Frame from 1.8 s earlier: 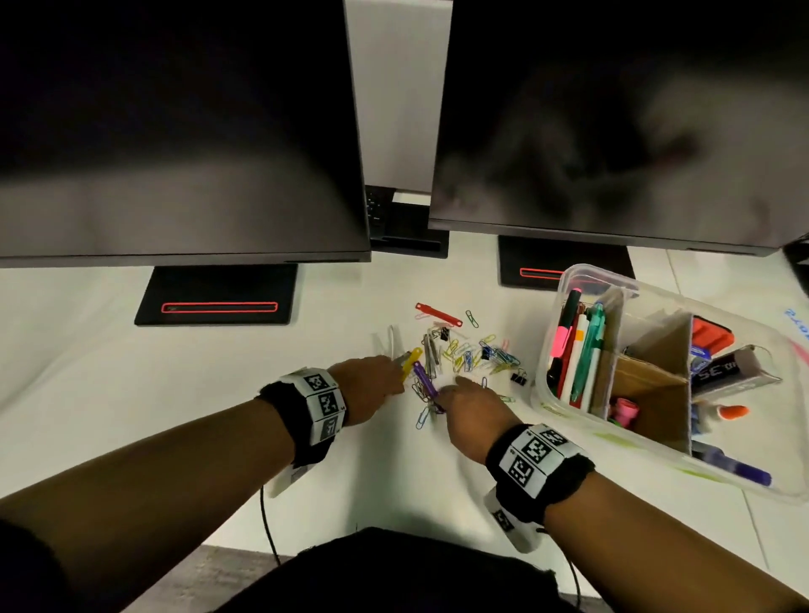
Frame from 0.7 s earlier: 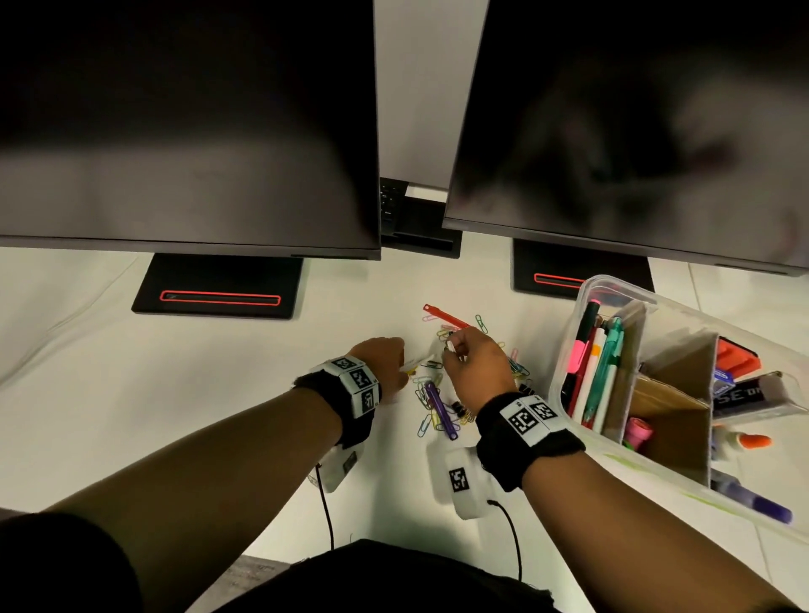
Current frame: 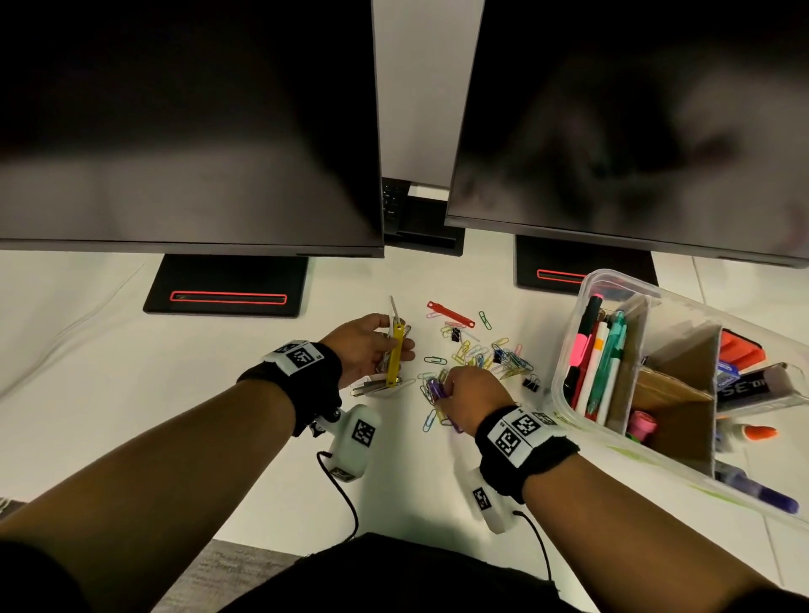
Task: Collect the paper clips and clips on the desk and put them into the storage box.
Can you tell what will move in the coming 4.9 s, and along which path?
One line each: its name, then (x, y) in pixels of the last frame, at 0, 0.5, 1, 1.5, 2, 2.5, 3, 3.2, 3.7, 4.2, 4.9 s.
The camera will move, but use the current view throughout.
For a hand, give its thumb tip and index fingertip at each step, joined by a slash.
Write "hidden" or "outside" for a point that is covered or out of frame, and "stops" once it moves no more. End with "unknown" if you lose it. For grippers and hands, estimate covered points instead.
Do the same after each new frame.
red fastener strip: (451, 313) (451, 313) (441, 310) (434, 328) (450, 311) (458, 317) (502, 324) (507, 319) (503, 308) (489, 318) (657, 318)
purple fastener strip: (437, 392) (446, 353) (442, 319) (441, 317) (457, 313) (476, 325) (514, 337) (513, 332) (512, 319) (497, 323) (671, 322)
yellow fastener strip: (396, 353) (383, 348) hidden hidden hidden (401, 353) (419, 372) (414, 374) (401, 372) (409, 358) (542, 346)
bunch of silver metal fasteners: (377, 386) (377, 386) (377, 386) (392, 377) (397, 343) (440, 325) (467, 347) (470, 344) (459, 355) (464, 324) (618, 339)
white fastener strip: (393, 313) (377, 311) hidden hidden hidden (434, 294) (466, 311) (458, 305) (460, 301) (444, 287) (602, 275)
left hand: (397, 343)/(406, 330) (393, 322)/(398, 330) (378, 355)/(366, 357) (387, 387)/(388, 366) (401, 349)/(386, 347) (450, 307)/(446, 316) (481, 331)/(473, 340) (482, 332)/(472, 335) (471, 340)/(468, 331) (455, 313)/(461, 313) (618, 294)/(617, 303)
right hand: (438, 397)/(447, 393) (452, 357)/(453, 348) (450, 329)/(450, 317) (449, 331)/(454, 323) (448, 318)/(450, 322) (439, 330)/(449, 340) (483, 336)/(493, 359) (484, 331)/(482, 348) (483, 321)/(480, 332) (457, 337)/(471, 351) (618, 332)/(638, 353)

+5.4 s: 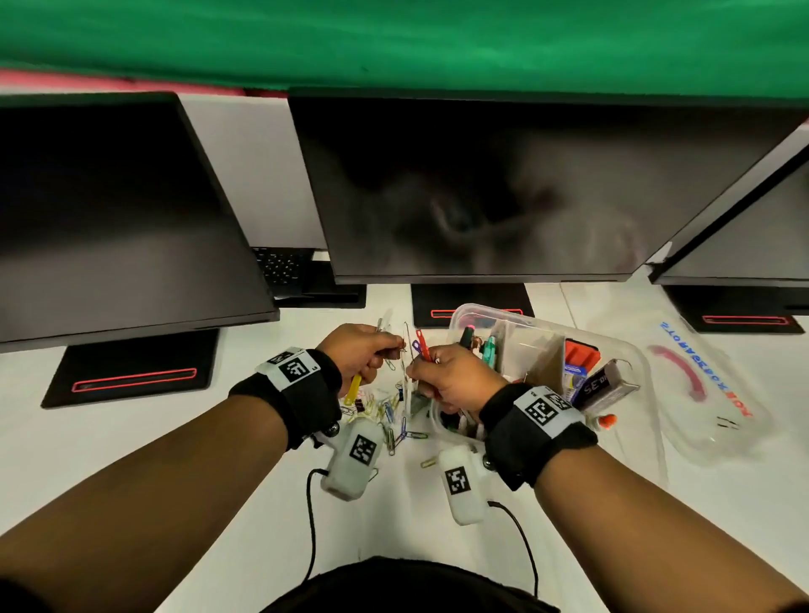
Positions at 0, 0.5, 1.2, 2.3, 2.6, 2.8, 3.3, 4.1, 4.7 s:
red fastener strip: (423, 346) (383, 352) (537, 323) hidden hidden hidden (530, 364) stops
yellow fastener strip: (354, 387) (296, 412) hidden hidden hidden hidden hidden hidden hidden
bunch of silver metal fasteners: (408, 367) (367, 350) (523, 334) hidden hidden hidden (515, 374) stops
white fastener strip: (384, 322) (347, 351) (376, 338) hidden hidden hidden hidden hidden hidden
left hand: (399, 340)/(397, 346) (357, 374)/(350, 378) (387, 357)/(387, 348) (508, 359)/(512, 332) (448, 340)/(459, 324) (397, 346)/(406, 337) (316, 416)/(340, 405) (354, 386)/(365, 381) (330, 382)/(346, 363)
right hand: (407, 366)/(420, 382) (371, 365)/(373, 381) (517, 339)/(519, 356) (533, 364)/(539, 374) (512, 353)/(516, 348) (467, 334)/(465, 339) (378, 437)/(374, 423) (382, 434)/(374, 419) (381, 423)/(373, 419)

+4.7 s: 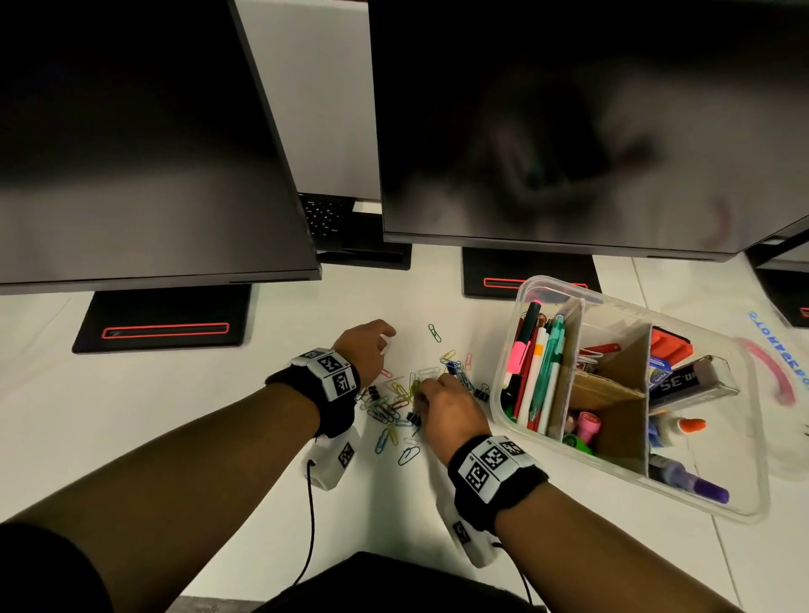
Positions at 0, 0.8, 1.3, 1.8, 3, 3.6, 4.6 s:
translucent white fastener strip: (427, 374) (451, 320) (653, 343) hidden hidden hidden hidden
bunch of binder clips and paper clips: (458, 372) (458, 372) (458, 372) (458, 372) (458, 372) (410, 392) (397, 408)
large bunch of colored paper clips: (392, 404) (392, 404) (392, 404) (392, 404) (392, 404) (399, 422) hidden
left hand: (374, 351)/(391, 331) (431, 279)/(445, 287) (598, 300)/(593, 313) (643, 309)/(609, 302) (378, 408)/(372, 356) (398, 407)/(396, 356) (394, 413)/(395, 395)
right hand: (428, 400)/(418, 394) (455, 331)/(450, 308) (602, 349)/(591, 346) (627, 356)/(630, 355) (409, 450)/(423, 393) (419, 419)/(418, 374) (416, 411)/(405, 402)

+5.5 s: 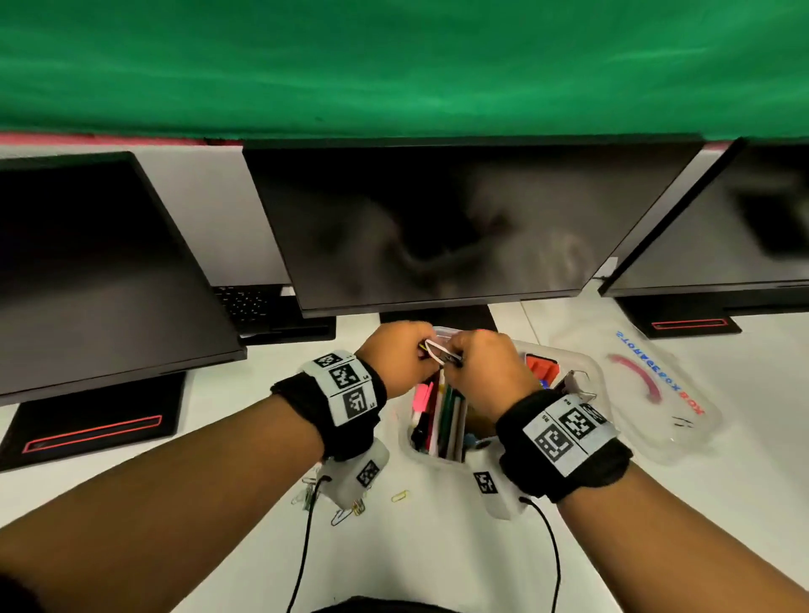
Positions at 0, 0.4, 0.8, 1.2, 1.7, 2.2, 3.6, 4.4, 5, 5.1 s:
bunch of binder clips and paper clips: (440, 353) (494, 349) (481, 390) (481, 390) (481, 390) (481, 390) (481, 390) (481, 390) hidden hidden
large bunch of colored paper clips: (316, 490) (316, 490) (316, 490) (316, 490) (316, 490) (332, 472) (337, 485) (349, 398) (496, 349) (500, 357)
left hand: (437, 354)/(435, 354) (493, 361)/(492, 349) (448, 352)/(462, 343) (334, 409)/(342, 396) (340, 408)/(365, 375) (316, 450)/(346, 413) (339, 514)/(333, 458) (355, 399)/(354, 394) (490, 351)/(493, 341) (491, 360)/(497, 344)
right hand: (449, 359)/(438, 360) (503, 359)/(497, 355) (487, 355)/(478, 352) (347, 430)/(345, 423) (352, 446)/(382, 407) (346, 464)/(380, 420) (335, 508)/(335, 460) (364, 392)/(357, 391) (502, 354)/(496, 348) (502, 363)/(500, 351)

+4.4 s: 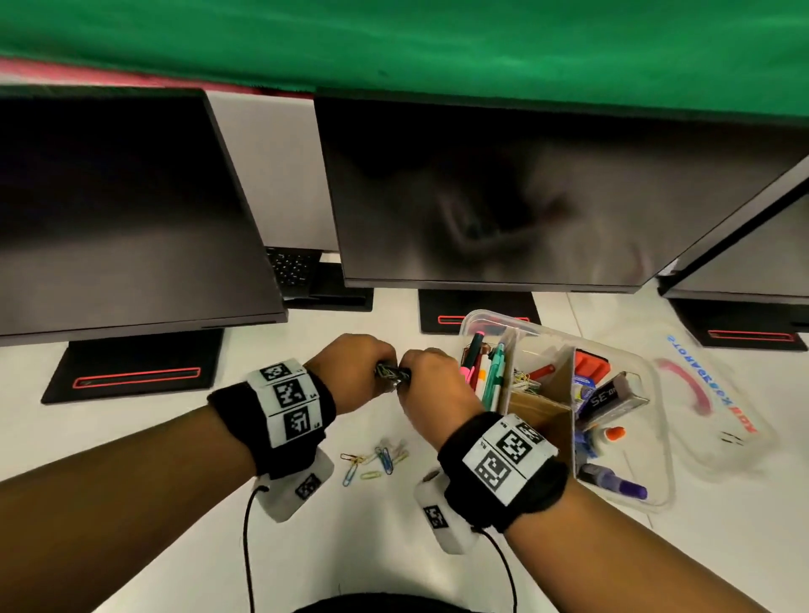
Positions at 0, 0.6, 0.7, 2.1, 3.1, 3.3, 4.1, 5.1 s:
large bunch of colored paper clips: (392, 374) (541, 342) (544, 350) hidden hidden hidden (528, 382) (528, 382)
small bunch of colored paper clips: (375, 461) (375, 461) (375, 461) (375, 461) (375, 461) (375, 461) (398, 456) (382, 460)
left hand: (398, 376)/(396, 371) (542, 342)/(545, 332) (542, 352)/(547, 336) (356, 475)/(369, 410) (366, 467)/(379, 418) (368, 466)/(379, 419) (410, 490)/(406, 425) (376, 454)/(382, 430)
right hand: (408, 370)/(399, 368) (555, 347)/(547, 339) (553, 356)/(550, 343) (489, 351)/(491, 342) (486, 353)/(493, 345) (488, 354)/(491, 343) (546, 354)/(550, 341) (395, 425)/(397, 418)

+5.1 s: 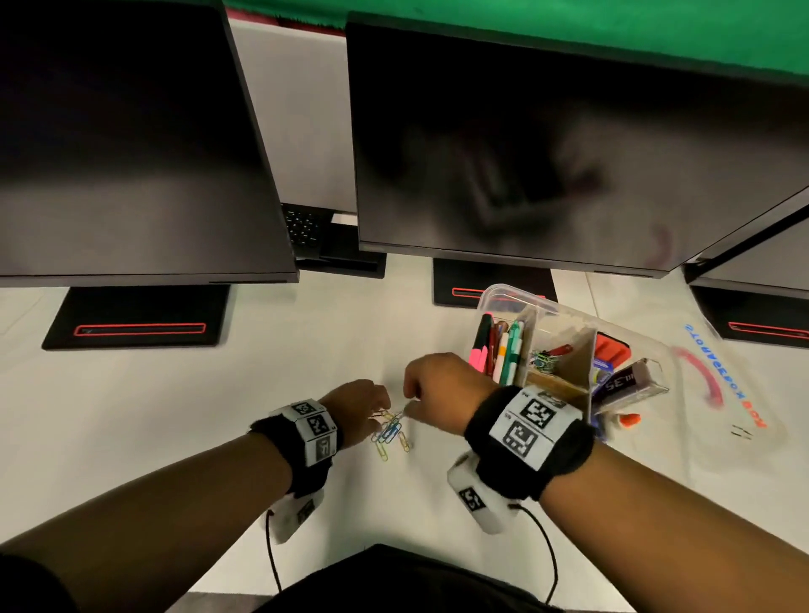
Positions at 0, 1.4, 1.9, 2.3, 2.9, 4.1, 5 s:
clear plastic storage box: (575, 382) (575, 382) (575, 382) (575, 382) (575, 382) (571, 378) (548, 374)
small bunch of colored paper clips: (389, 430) (386, 419) (382, 416) (412, 368) (558, 342) (542, 360) (542, 360)
left hand: (382, 423)/(388, 399) (379, 411)/(377, 408) (374, 414)/(375, 416) (411, 363)/(407, 365) (550, 338)/(545, 344) (399, 436)/(402, 433) (521, 338)/(525, 334)
right hand: (407, 397)/(408, 390) (395, 412)/(390, 417) (386, 418)/(383, 428) (428, 365)/(426, 367) (577, 355)/(572, 347) (473, 435)/(470, 409) (545, 420)/(527, 405)

